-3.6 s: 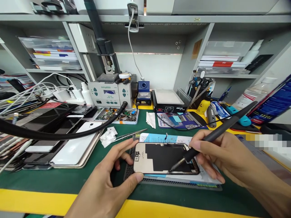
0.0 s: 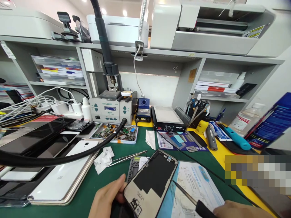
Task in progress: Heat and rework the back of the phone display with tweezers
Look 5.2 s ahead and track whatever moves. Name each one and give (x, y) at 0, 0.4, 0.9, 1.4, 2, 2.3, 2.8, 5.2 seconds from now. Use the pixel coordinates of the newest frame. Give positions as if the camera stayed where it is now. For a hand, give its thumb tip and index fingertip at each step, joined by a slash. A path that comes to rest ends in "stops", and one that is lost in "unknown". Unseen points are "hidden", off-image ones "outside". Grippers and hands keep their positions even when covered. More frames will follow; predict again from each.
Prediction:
phone display panel with black and silver back: hidden hidden (156, 180) (157, 179) (157, 179) (157, 179) (157, 179) (150, 171)
black soldering iron: hidden hidden (218, 154) (212, 157) (210, 158) (210, 157) (210, 157) hidden

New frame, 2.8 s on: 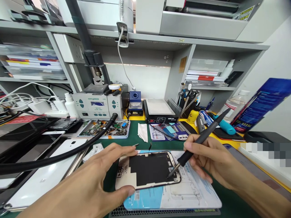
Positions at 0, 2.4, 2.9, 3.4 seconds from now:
phone display panel with black and silver back: (148, 170) (140, 164) stops
black soldering iron: (197, 144) hidden hidden (207, 161)
left hand: (130, 182)/(135, 148) (118, 176)/(129, 148) (118, 178)/(129, 148) (118, 180)/(128, 149)

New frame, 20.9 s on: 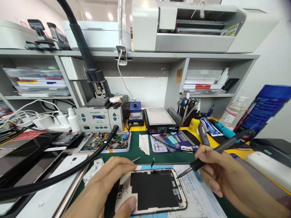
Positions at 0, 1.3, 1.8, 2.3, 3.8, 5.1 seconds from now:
phone display panel with black and silver back: hidden (158, 191) (160, 190) (159, 190) (149, 198) (149, 198)
black soldering iron: (214, 154) (215, 157) (212, 160) (219, 148) (144, 105) (152, 114)
right hand: (196, 149)/(203, 162) (200, 151)/(198, 159) (197, 158)/(193, 162) (200, 141)/(201, 154) (130, 110)/(133, 109) (200, 115)/(201, 117)

